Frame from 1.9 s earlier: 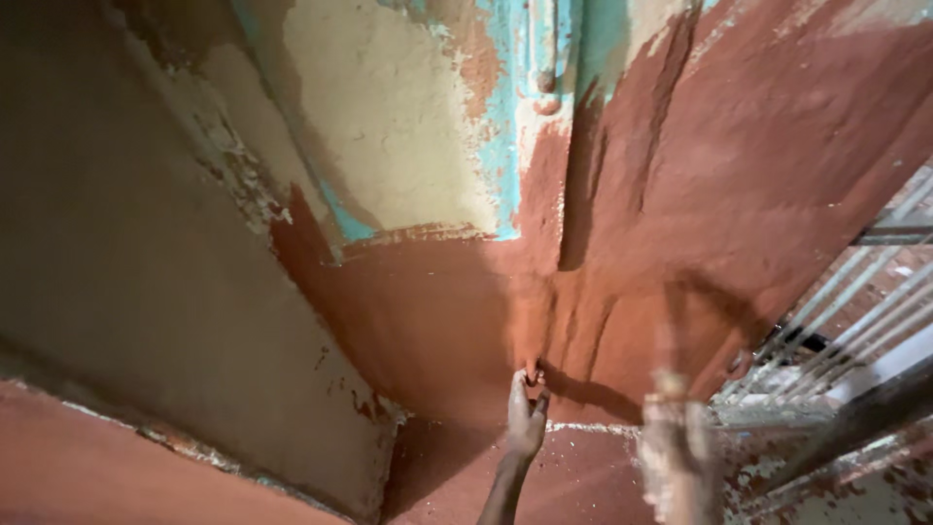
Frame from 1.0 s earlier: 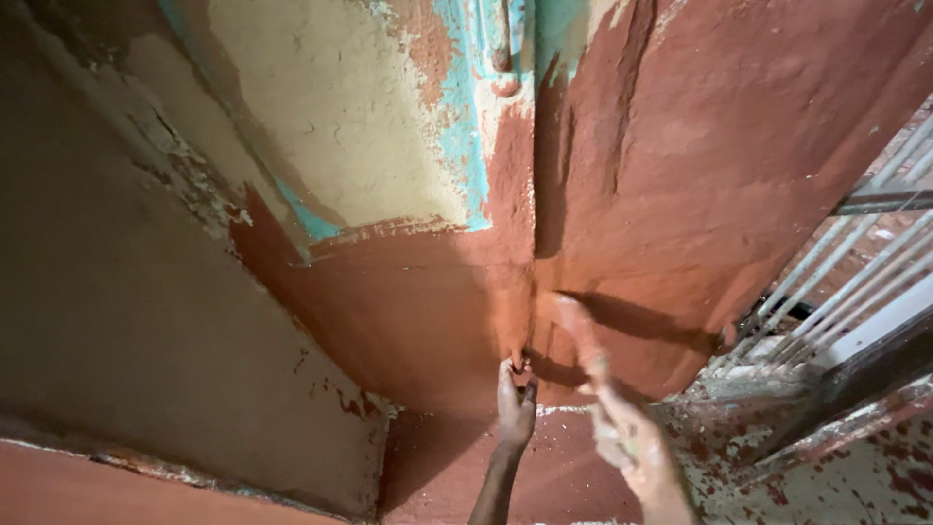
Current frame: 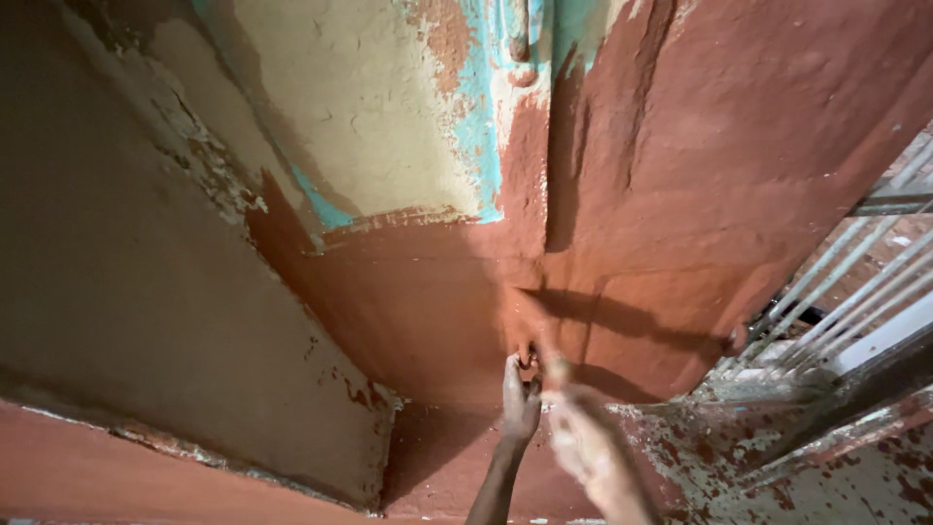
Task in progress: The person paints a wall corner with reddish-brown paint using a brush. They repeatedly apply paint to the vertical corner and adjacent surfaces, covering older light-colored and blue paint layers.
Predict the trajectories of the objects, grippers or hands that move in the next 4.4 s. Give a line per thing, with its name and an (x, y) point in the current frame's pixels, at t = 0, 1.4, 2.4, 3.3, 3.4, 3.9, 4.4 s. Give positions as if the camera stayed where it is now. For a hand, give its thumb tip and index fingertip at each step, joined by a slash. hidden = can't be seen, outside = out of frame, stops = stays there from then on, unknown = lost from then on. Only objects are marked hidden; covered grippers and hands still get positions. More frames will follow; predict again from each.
wide paintbrush with wooden handle: (550, 357) (692, 362) (663, 348) (616, 346) (605, 358) (649, 337) (700, 352)
left hand: (540, 370)/(535, 351) (545, 371)/(533, 341) (549, 369)/(538, 348) (558, 350)/(541, 336) (560, 352)/(542, 336) (555, 354)/(540, 335) (550, 354)/(537, 336)
right hand: (563, 394)/(546, 401) (645, 392)/(654, 376) (636, 401)/(639, 380) (626, 406)/(625, 386) (638, 420)/(635, 406) (626, 388)/(628, 369) (690, 392)/(682, 375)

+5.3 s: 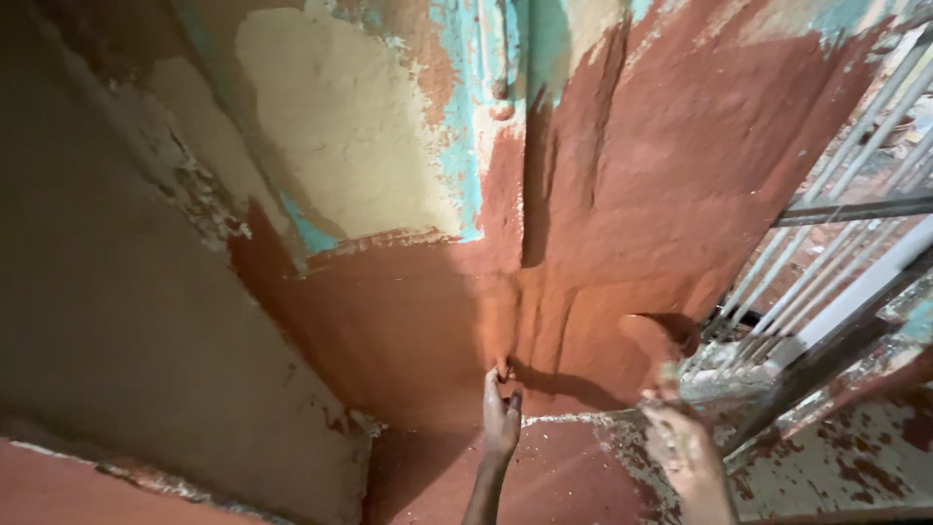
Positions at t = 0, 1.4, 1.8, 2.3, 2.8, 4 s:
wide paintbrush with wooden handle: (665, 367) (508, 380) (676, 361) (530, 389) (681, 406) (502, 382)
right hand: (646, 405)/(643, 390) (527, 455)/(516, 424) (621, 373)/(639, 366) (532, 439)/(526, 414) (642, 392)/(656, 401) (509, 444)/(509, 434)

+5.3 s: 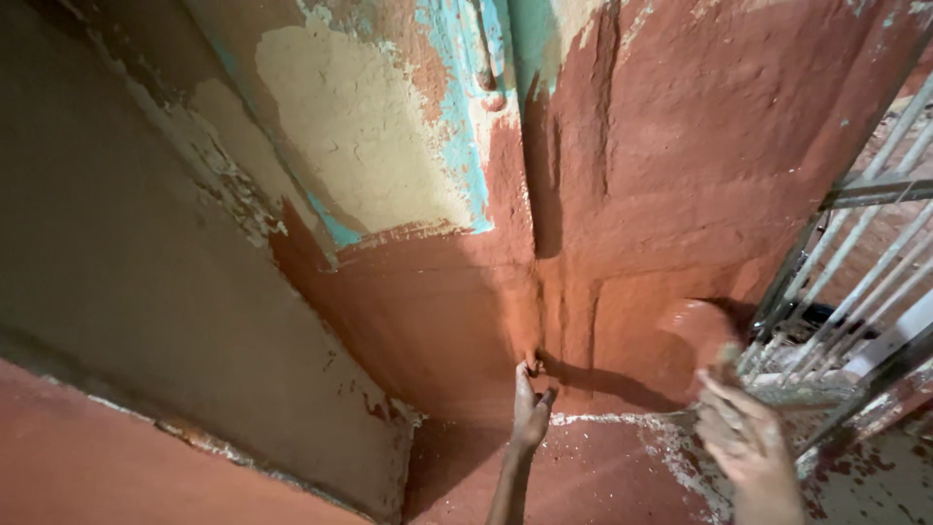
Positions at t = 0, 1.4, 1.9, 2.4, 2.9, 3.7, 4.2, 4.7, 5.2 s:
wide paintbrush with wooden handle: (719, 350) (610, 431) (627, 343) (607, 422) (609, 350) (625, 339) (592, 417) (596, 439) (610, 340)
left hand: (559, 373)/(543, 350) (555, 378)/(542, 354) (550, 370)/(539, 356) (554, 374)/(540, 352) (555, 372)/(539, 346) (553, 358)/(537, 341) (544, 356)/(541, 344) (544, 357)/(538, 340) (536, 351)/(537, 342)
right hand: (716, 379)/(705, 371) (591, 452)/(605, 432) (604, 390)/(624, 386) (593, 451)/(605, 417) (593, 396)/(612, 383) (618, 382)/(621, 388) (578, 426)/(597, 425) (573, 431)/(587, 448) (607, 384)/(610, 388)

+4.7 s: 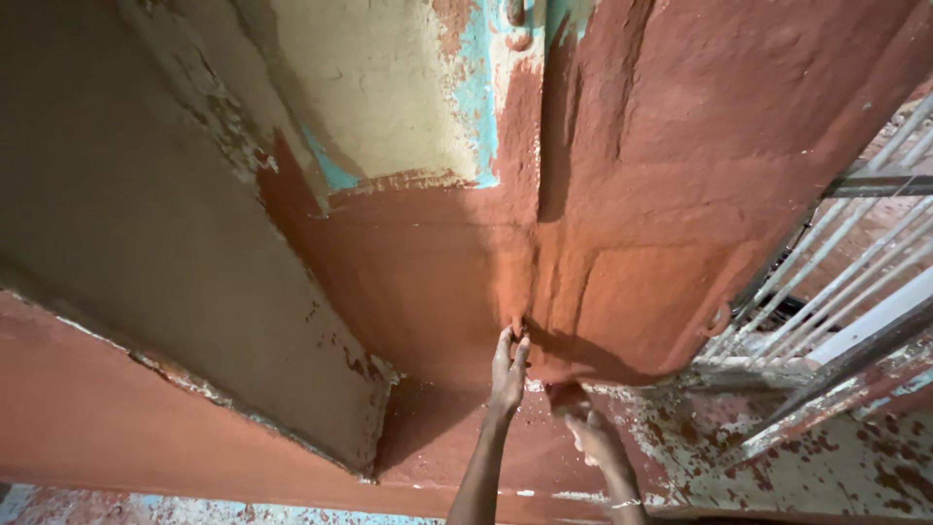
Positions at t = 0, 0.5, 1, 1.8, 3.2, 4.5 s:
wide paintbrush with wooden handle: (571, 404) (598, 309) (570, 391) (567, 327) (577, 331) (584, 320)
right hand: (550, 395)/(562, 412) (591, 351)/(592, 355) (554, 413)/(564, 417) (557, 357)/(570, 336) (593, 363)/(577, 378) (586, 354)/(569, 358)

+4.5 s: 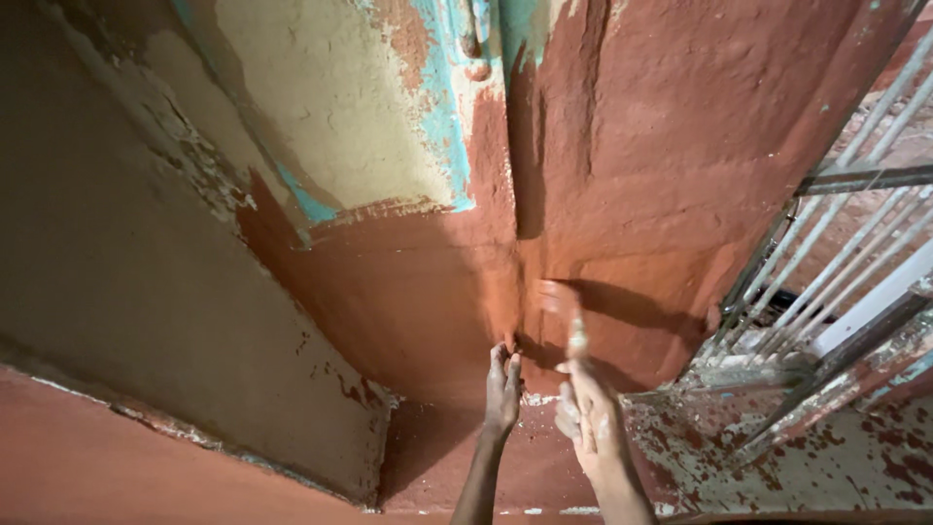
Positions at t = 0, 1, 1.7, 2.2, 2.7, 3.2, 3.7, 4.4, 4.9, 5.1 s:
wide paintbrush with wooden handle: (576, 332) (610, 316) (455, 355) (620, 316) (510, 318) (636, 315) (510, 334) (483, 340) (617, 326) (676, 355)
left hand: (519, 340)/(513, 329) (519, 337)/(512, 326) (502, 357)/(485, 359) (517, 336)/(509, 323) (508, 340)/(500, 344) (527, 337)/(516, 324) (528, 346)/(519, 326) (533, 347)/(523, 323) (531, 346)/(515, 322) (530, 351)/(516, 327)
right hand: (580, 367)/(563, 372) (597, 351)/(596, 362) (471, 391)/(469, 398) (580, 338)/(582, 350) (511, 356)/(500, 360) (604, 338)/(600, 338) (505, 377)/(503, 364) (468, 393)/(474, 381) (601, 372)/(604, 367) (623, 370)/(634, 371)

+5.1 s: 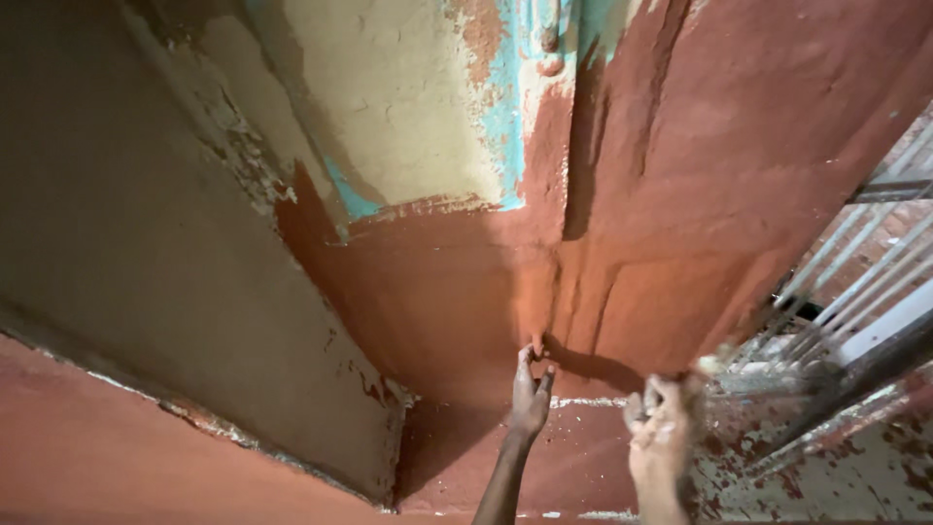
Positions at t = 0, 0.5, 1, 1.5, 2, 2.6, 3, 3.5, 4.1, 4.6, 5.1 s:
wide paintbrush with wooden handle: (710, 363) (544, 347) (566, 345) (653, 336) (478, 368) (601, 327) (519, 341) (682, 339) (621, 328) (518, 347) (676, 334)
left hand: (556, 355)/(540, 330) (556, 355)/(544, 335) (560, 357)/(542, 327) (554, 356)/(541, 335) (493, 407)/(504, 350) (554, 360)/(537, 332) (553, 363)/(537, 341) (554, 358)/(539, 336) (555, 353)/(540, 332) (557, 366)/(535, 337) (566, 363)/(537, 330)
right hand: (655, 377)/(665, 378) (539, 410)/(540, 397) (547, 395)/(550, 388) (621, 384)/(627, 370) (488, 426)/(490, 403) (576, 374)/(578, 367) (519, 406)/(521, 389) (633, 371)/(639, 363) (594, 381)/(599, 369) (515, 407)/(520, 391) (645, 382)/(654, 376)

